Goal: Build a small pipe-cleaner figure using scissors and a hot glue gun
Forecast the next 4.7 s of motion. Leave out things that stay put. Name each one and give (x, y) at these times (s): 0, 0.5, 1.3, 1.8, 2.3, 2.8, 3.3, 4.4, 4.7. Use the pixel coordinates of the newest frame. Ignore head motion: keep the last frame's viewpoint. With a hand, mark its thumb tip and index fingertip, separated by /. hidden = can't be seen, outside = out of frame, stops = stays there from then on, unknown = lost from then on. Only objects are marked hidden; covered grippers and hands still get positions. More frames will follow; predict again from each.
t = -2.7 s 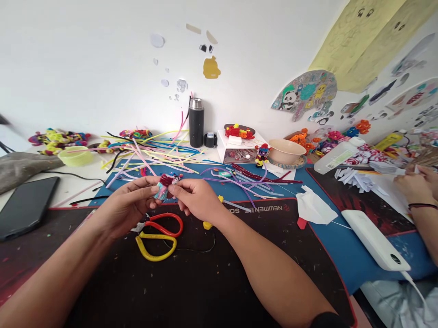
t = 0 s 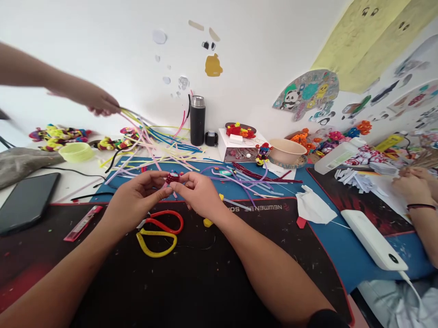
left hand: (180, 188)/(173, 177) (175, 185)/(169, 178) (171, 183)/(166, 178) (166, 182)/(164, 177) (165, 183)/(162, 178) (165, 185)/(162, 178) (166, 186)/(163, 178) (164, 189)/(165, 178) (163, 186)/(165, 176)

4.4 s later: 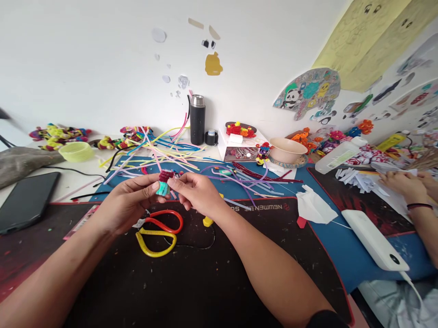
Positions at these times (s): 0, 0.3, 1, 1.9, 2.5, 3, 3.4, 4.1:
left hand: (163, 188)/(164, 177) (162, 186)/(165, 176) (162, 185)/(164, 175) (167, 187)/(171, 170) (178, 190)/(177, 171) (178, 190)/(176, 172) (173, 189)/(174, 173) (169, 183)/(172, 176)
right hand: (162, 181)/(176, 190) (162, 182)/(176, 190) (163, 183)/(176, 189) (165, 182)/(164, 181) (166, 183)/(175, 182) (163, 185)/(173, 186) stops

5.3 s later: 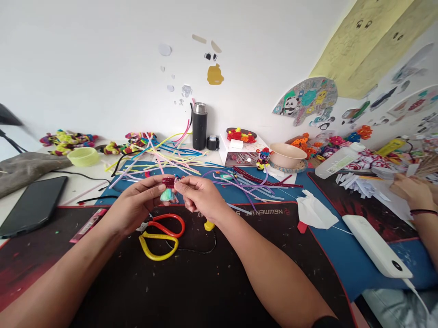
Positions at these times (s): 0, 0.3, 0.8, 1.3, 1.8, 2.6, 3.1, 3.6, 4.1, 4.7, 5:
dark red and turquoise pipe-cleaner figure: (168, 188) (168, 188) (168, 189) (169, 188) (165, 186) (167, 188) (164, 189) (165, 201) (172, 195) (175, 189) (173, 189)
left hand: (168, 186)/(171, 177) (169, 185)/(171, 177) (170, 187)/(173, 179) (171, 187)/(174, 180) (166, 184)/(169, 175) (167, 187)/(172, 178) (164, 187)/(173, 175) (169, 195)/(178, 186) (174, 191)/(169, 189) (180, 193)/(177, 185) (182, 193)/(177, 186)
right hand: (170, 182)/(175, 191) (171, 184)/(178, 192) (173, 186)/(176, 192) (173, 187)/(176, 193) (175, 181)/(178, 188) (169, 184)/(178, 192) (177, 175)/(178, 185) (166, 189)/(170, 194) (170, 183)/(178, 188) (174, 176)/(182, 185) (171, 179)/(181, 187)

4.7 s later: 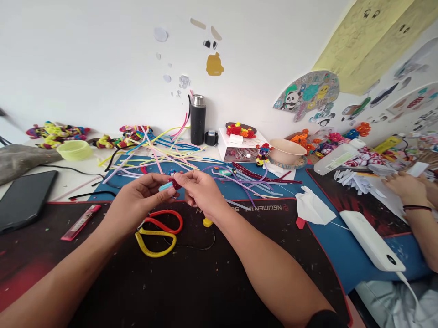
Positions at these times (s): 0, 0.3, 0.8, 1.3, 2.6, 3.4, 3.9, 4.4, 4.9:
dark red and turquoise pipe-cleaner figure: (172, 185) (170, 185) (168, 185) (164, 182) (167, 182) (155, 175) (155, 175) (157, 178) (159, 179)
yellow hot glue gun: (207, 221) (207, 221) (207, 221) (207, 221) (207, 221) (207, 221) (207, 221) (199, 204) (203, 200)
left hand: (178, 188)/(174, 180) (179, 189)/(174, 181) (178, 187)/(173, 180) (171, 182)/(168, 177) (174, 184)/(170, 178) (161, 174)/(158, 172) (160, 174)/(157, 172) (162, 178)/(160, 175) (165, 180)/(162, 177)
right hand: (171, 171)/(179, 180) (167, 174)/(179, 183) (166, 175)/(180, 183) (169, 172)/(175, 183) (172, 173)/(177, 187) (171, 170)/(176, 186) (201, 189)/(211, 198) (200, 208)/(216, 206) (208, 202)/(218, 202)

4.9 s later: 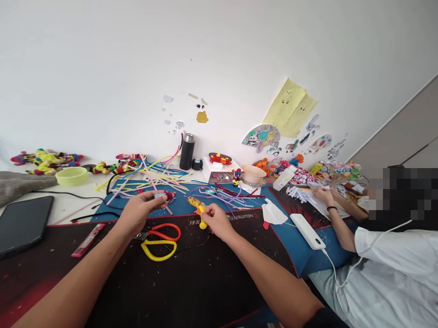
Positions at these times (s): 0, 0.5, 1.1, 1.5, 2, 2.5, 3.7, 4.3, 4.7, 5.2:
dark red and turquoise pipe-cleaner figure: (165, 196) (181, 208) (184, 211) (186, 215) (186, 217) (185, 217) (170, 201) (167, 199) (165, 199) (156, 196)
yellow hot glue gun: (200, 208) (190, 198) (189, 196) (189, 197) (189, 198) (187, 198) (204, 191) (197, 197) (194, 193) (189, 189)
left hand: (171, 196)/(166, 195) (185, 209)/(181, 207) (186, 211)/(185, 209) (188, 215)/(187, 213) (188, 218)/(188, 214) (186, 217)/(187, 214) (174, 201)/(172, 199) (174, 199)/(169, 200) (170, 197)/(166, 199) (162, 193)/(157, 197)
right hand: (199, 215)/(207, 214) (190, 203)/(197, 207) (187, 201)/(193, 206) (189, 199)/(189, 207) (189, 200)/(188, 207) (189, 200)/(190, 204) (202, 191)/(194, 201) (195, 195)/(188, 205) (192, 190)/(184, 201) (183, 190)/(179, 203)

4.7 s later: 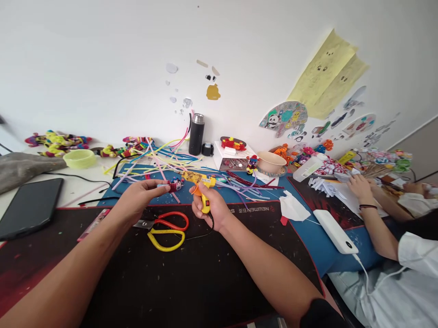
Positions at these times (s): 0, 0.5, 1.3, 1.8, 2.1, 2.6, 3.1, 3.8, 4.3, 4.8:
dark red and turquoise pipe-cleaner figure: (169, 187) (160, 183) (167, 186) stops
yellow hot glue gun: (201, 183) (196, 178) (192, 184) stops
left hand: (175, 186)/(171, 187) (166, 180)/(162, 184) (172, 182)/(166, 185) stops
right hand: (199, 179)/(190, 190) (189, 179)/(185, 192) (183, 188)/(188, 203) (182, 188)/(192, 205) stops

